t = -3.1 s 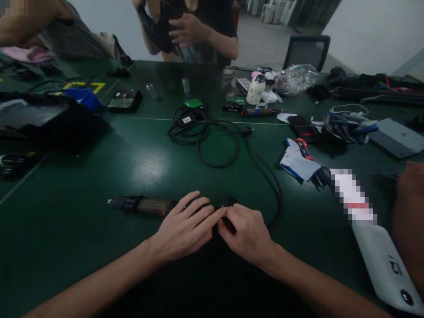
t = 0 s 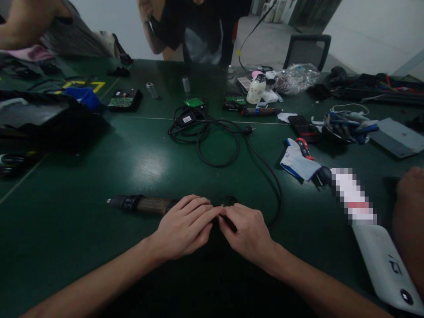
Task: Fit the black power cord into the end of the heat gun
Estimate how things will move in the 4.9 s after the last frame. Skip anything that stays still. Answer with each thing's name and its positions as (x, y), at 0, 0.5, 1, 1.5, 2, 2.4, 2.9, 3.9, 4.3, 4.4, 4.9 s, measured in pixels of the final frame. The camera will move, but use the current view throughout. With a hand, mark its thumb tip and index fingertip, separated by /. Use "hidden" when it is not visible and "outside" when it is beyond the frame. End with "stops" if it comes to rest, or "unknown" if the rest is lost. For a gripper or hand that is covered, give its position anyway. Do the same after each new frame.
black and brown heat gun: (163, 207) (163, 207) (163, 207) (163, 207) (163, 207) (163, 208) (162, 208) (136, 193) (69, 191) (57, 192) (57, 195)
black power cord: (235, 139) (235, 139) (234, 139) (235, 139) (235, 139) (235, 139) (234, 139) (235, 140) (213, 145) stops
left hand: (209, 222)/(224, 207) (210, 226)/(225, 210) (209, 223)/(224, 208) (209, 225)/(224, 208) (210, 229)/(225, 211) (211, 229)/(225, 211) (211, 229)/(226, 211) (190, 186)/(191, 181) (130, 155)/(123, 151) (120, 154)/(110, 151) (125, 158)/(114, 158)
right hand: (222, 217)/(222, 219) (222, 217)/(222, 220) (221, 217)/(222, 219) (221, 217)/(221, 219) (222, 217)/(222, 221) (222, 218)/(222, 220) (222, 218)/(222, 220) (227, 214)/(218, 204) (229, 214)/(219, 205) stops

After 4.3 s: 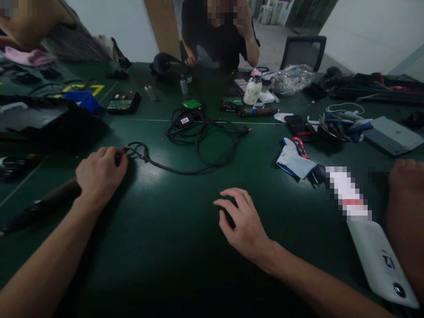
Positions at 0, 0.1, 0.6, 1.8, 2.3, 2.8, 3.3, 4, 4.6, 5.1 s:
black and brown heat gun: (69, 191) (58, 193) (57, 195) (154, 199) (150, 187) (148, 186) (160, 205) (155, 203) stops
black power cord: (209, 145) (208, 145) (206, 145) (230, 140) stops
left hand: (128, 156)/(122, 152) (118, 155)/(109, 152) (123, 159)/(112, 159) (196, 214)/(205, 209) (188, 206)/(195, 196) (182, 199)/(192, 186) (204, 217)/(212, 203) (201, 208)/(206, 195) (205, 208)/(207, 196) (207, 207)/(205, 199)
right hand: (224, 210)/(215, 202) (224, 210)/(215, 203) (223, 211)/(214, 205) (216, 218)/(212, 214) (230, 200)/(222, 197) (216, 217)/(208, 214) (217, 215)/(210, 213) (218, 213)/(215, 211) stops

